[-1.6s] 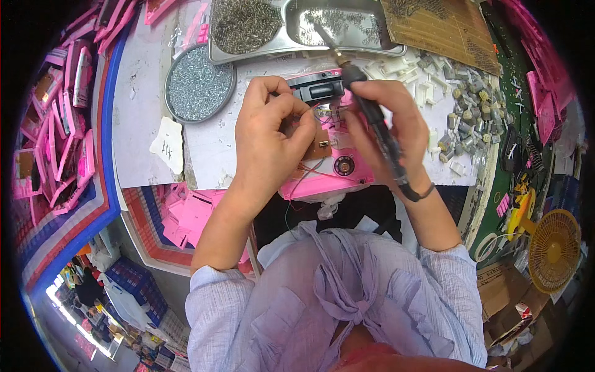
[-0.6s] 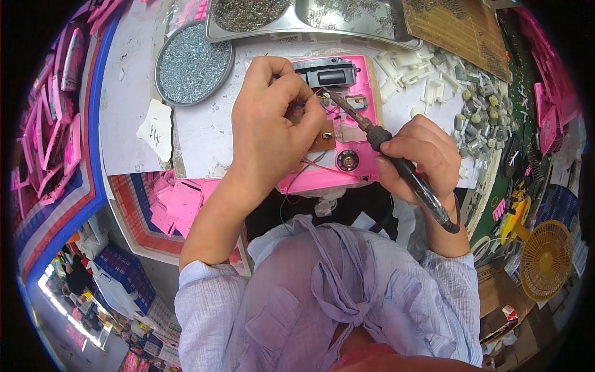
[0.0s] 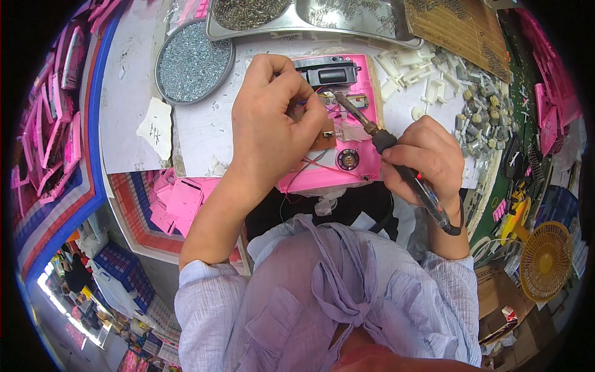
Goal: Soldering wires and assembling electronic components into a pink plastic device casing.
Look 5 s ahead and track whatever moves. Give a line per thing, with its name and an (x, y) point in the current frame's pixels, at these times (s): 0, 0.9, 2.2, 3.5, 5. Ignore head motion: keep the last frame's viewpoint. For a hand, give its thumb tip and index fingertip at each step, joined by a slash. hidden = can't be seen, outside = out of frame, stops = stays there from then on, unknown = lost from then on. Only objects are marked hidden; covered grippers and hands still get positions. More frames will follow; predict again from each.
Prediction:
black soldering iron: (394, 153) (393, 145) (391, 145) (428, 151) (420, 181)
left hand: (310, 99)/(303, 96) (311, 99)/(303, 96) (312, 98)/(302, 98) (309, 98)/(299, 91) (332, 146)/(338, 137)
right hand: (381, 156)/(388, 149) (381, 151)/(386, 138) (379, 149)/(384, 137) (413, 153)/(436, 142) (411, 190)/(419, 174)

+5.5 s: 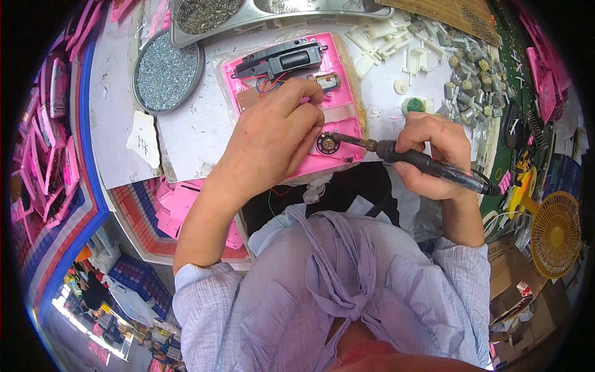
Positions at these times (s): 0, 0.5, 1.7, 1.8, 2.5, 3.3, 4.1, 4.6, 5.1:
black soldering iron: (407, 155) (429, 154) (412, 158) (412, 158) (453, 165) (547, 198) (540, 141) stops
left hand: (312, 131)/(316, 121) (312, 134)/(317, 118) (313, 138)/(322, 127) (313, 138)/(322, 127) (315, 136)/(323, 125) (304, 147)/(322, 132) (289, 145)/(275, 116) (285, 132)/(291, 113) (303, 103)/(308, 78)
right hand: (397, 164)/(402, 148) (418, 165)/(428, 144) (403, 167)/(408, 150) (402, 166)/(408, 149) (447, 173)/(454, 152) (544, 211)/(548, 204) (511, 161)/(513, 147) (330, 150)/(339, 141) (335, 82)/(353, 78)

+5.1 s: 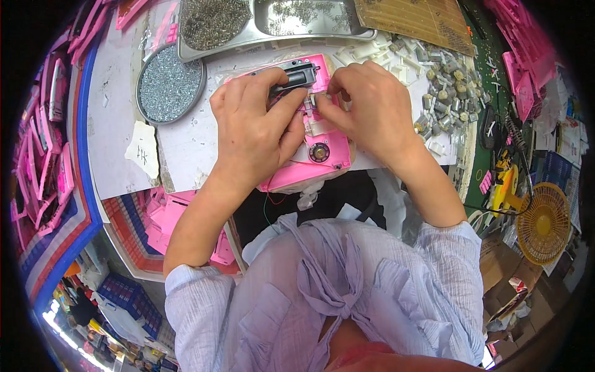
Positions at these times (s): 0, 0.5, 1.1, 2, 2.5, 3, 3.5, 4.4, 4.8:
pink plastic back cover: hidden hidden hidden hidden (223, 47) (231, 28) (310, 107) (293, 122) (292, 121)
left hand: (296, 118)/(301, 95) (301, 110)/(305, 94) (290, 115)/(298, 96) (291, 100)/(299, 89) (255, 125)/(249, 77) (197, 44)/(217, 48) (284, 129)/(244, 69) (264, 151)/(240, 118) (174, 100)/(169, 99)
right hand: (325, 98)/(340, 94) (331, 102)/(336, 96) (475, 16)/(475, 13) unknown

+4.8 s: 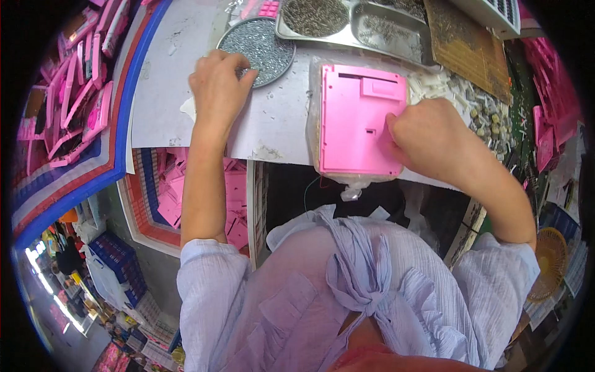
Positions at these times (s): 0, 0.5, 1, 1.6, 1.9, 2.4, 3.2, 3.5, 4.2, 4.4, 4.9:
gray electric screwdriver: hidden hidden hidden hidden hidden hidden hidden hidden hidden (491, 40) (519, 216)
left hand: (253, 70)/(247, 67) (240, 64)/(238, 62) (310, 89)/(309, 86) (319, 88)/(308, 92) (331, 86)/(316, 86) (258, 62)/(251, 62) (384, 155)/(388, 147) (368, 151)/(373, 137) (244, 54)/(236, 60) (263, 61)/(258, 67) (373, 176)/(379, 163)
right hand: (399, 136)/(404, 131) (263, 46)/(263, 43) (340, 36)/(341, 26) (404, 76)/(405, 70) (405, 113)/(407, 104) (399, 128)/(398, 116) (426, 135)/(429, 127) (444, 126)/(447, 118) unknown

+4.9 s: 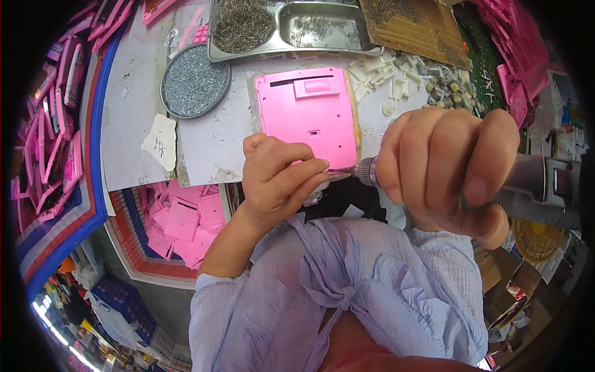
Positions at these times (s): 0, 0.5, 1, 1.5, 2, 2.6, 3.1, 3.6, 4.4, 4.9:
gray electric screwdriver: (493, 184) (476, 177) (464, 199) (457, 207) (474, 223) (451, 214) (445, 191) (445, 167) (409, 23) (362, 68)
left hand: (325, 177)/(324, 163) (326, 179)/(320, 170) (304, 142)/(286, 142) (319, 159)/(311, 155) (352, 192)/(344, 193) (311, 142)/(304, 142) (310, 145)/(305, 143) (313, 146)/(304, 145) (315, 149)/(305, 151) (302, 139)/(295, 131)
right hand: (492, 257)/(479, 189) (476, 242)/(453, 178) (411, 208)/(410, 175) (395, 217)/(398, 191) (456, 272)/(451, 226) (385, 215)/(396, 196) (365, 190)/(380, 175) (359, 173)/(379, 164) (340, 38)/(354, 39) (383, 129)/(343, 87)

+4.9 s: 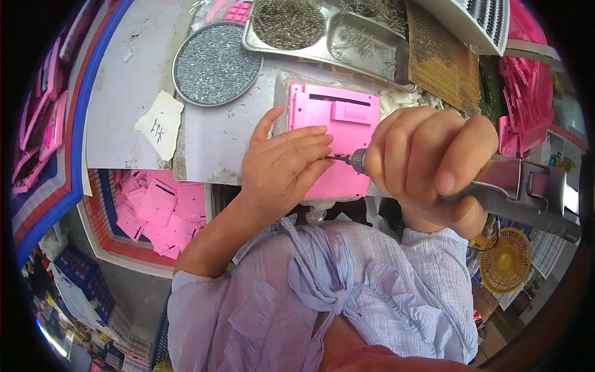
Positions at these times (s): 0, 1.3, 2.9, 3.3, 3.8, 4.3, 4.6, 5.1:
pink plastic back cover: (331, 142) (331, 142) (331, 142) (331, 142) (331, 142) (331, 142) (331, 142) (151, 183)
gray electric screwdriver: (474, 182) (422, 105) (379, 270) (385, 259) (489, 220) (478, 164) (467, 205) (521, 220)
left hand: (328, 160)/(325, 152) (234, 64)/(221, 74) (286, 179)/(279, 177) (282, 186)/(303, 166) (298, 173)/(323, 153) (327, 160)/(348, 144) (334, 155)/(349, 136) (146, 206)/(144, 209)
right hand: (473, 237)/(452, 185) (310, 95)/(331, 93) (329, 274)/(308, 211) (296, 257)/(307, 230) (441, 211)/(431, 186) (428, 145)/(426, 136) (416, 193)/(417, 178) (523, 220)/(523, 198)

